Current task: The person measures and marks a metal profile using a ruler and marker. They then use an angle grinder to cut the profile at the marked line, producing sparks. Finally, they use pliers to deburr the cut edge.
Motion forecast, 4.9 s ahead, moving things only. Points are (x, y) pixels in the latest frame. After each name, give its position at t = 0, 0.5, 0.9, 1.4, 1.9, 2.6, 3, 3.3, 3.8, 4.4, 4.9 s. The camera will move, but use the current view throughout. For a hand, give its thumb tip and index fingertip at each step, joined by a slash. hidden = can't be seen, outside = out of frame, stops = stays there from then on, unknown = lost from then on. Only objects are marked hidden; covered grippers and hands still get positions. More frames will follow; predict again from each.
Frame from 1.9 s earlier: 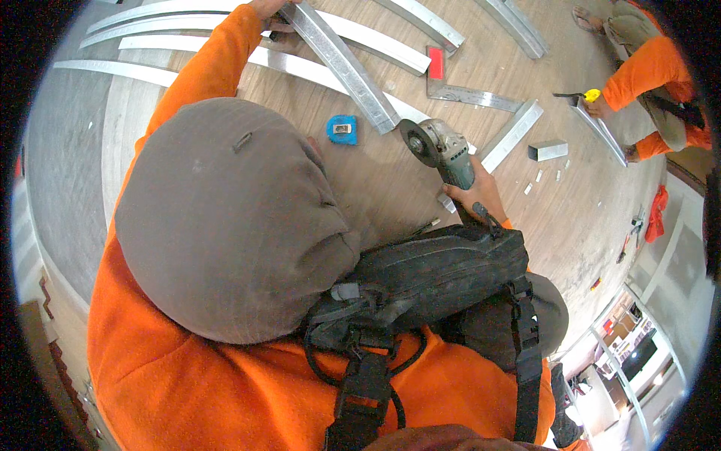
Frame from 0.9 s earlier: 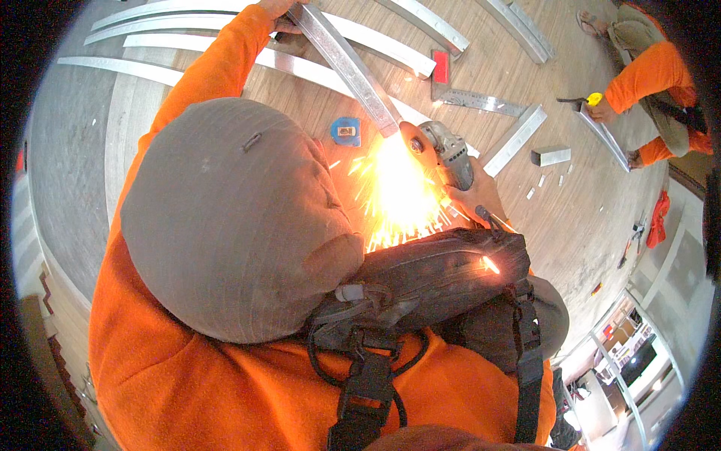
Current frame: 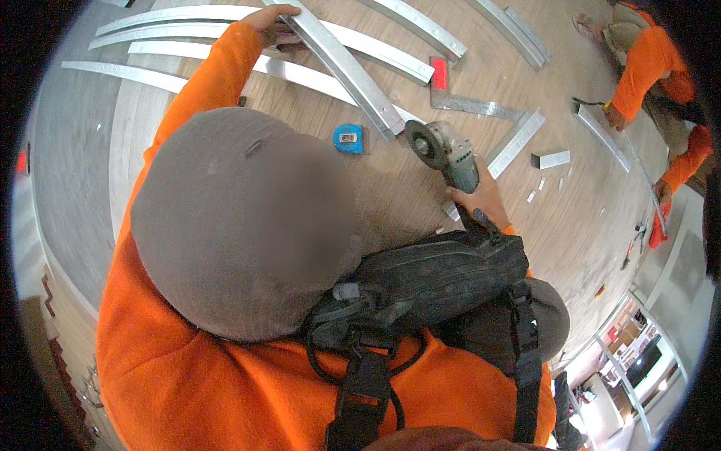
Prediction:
long galvanized metal profile: (315, 36) (293, 32) (275, 33) (264, 8) (256, 3) outside hidden hidden hidden hidden hidden
corded angle grinder: (453, 159) (487, 163) (512, 226) (538, 258) (528, 259) (541, 258) (541, 258) (541, 258) (541, 258) (541, 258) hidden
green and pink handled snips: hidden hidden hidden hidden hidden hidden (468, 308) (465, 307) hidden hidden (610, 60)
left hand: (293, 8)/(292, 19) outside/(284, 6) (260, 5)/(272, 11) outside outside outside unknown
right hand: (448, 189)/(467, 157) (471, 190)/(500, 162) (497, 225)/(507, 222) (542, 253)/(529, 245) (536, 257)/(527, 256) (423, 231)/(432, 218) (418, 217)/(431, 204) (440, 291)/(456, 301) (430, 298)/(444, 301) (484, 273)/(489, 270) (555, 120)/(557, 74)

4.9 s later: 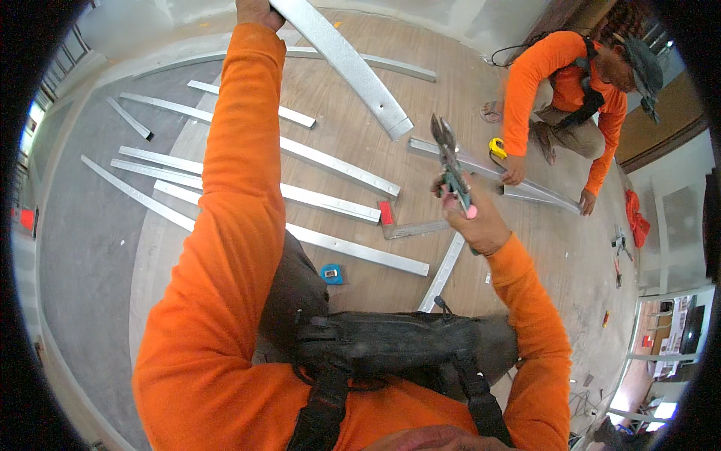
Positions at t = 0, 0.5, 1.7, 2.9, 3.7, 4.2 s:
long galvanized metal profile: (310, 25) (328, 43) (385, 63) (270, 12) (318, 41) (387, 99)
green and pink handled snips: (451, 167) (433, 174) (432, 167) (435, 180) (435, 179) (422, 179)
right hand: (450, 217)/(443, 187) (433, 222)/(433, 193) (437, 201)/(439, 193) (429, 223)/(427, 199) (436, 218)/(438, 202) (434, 209)/(436, 203)

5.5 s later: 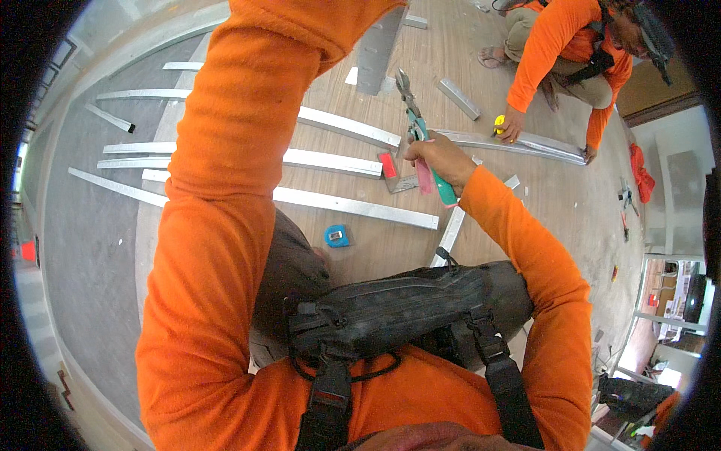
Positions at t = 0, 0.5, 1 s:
long galvanized metal profile: (381, 47) (372, 41) (325, 33)

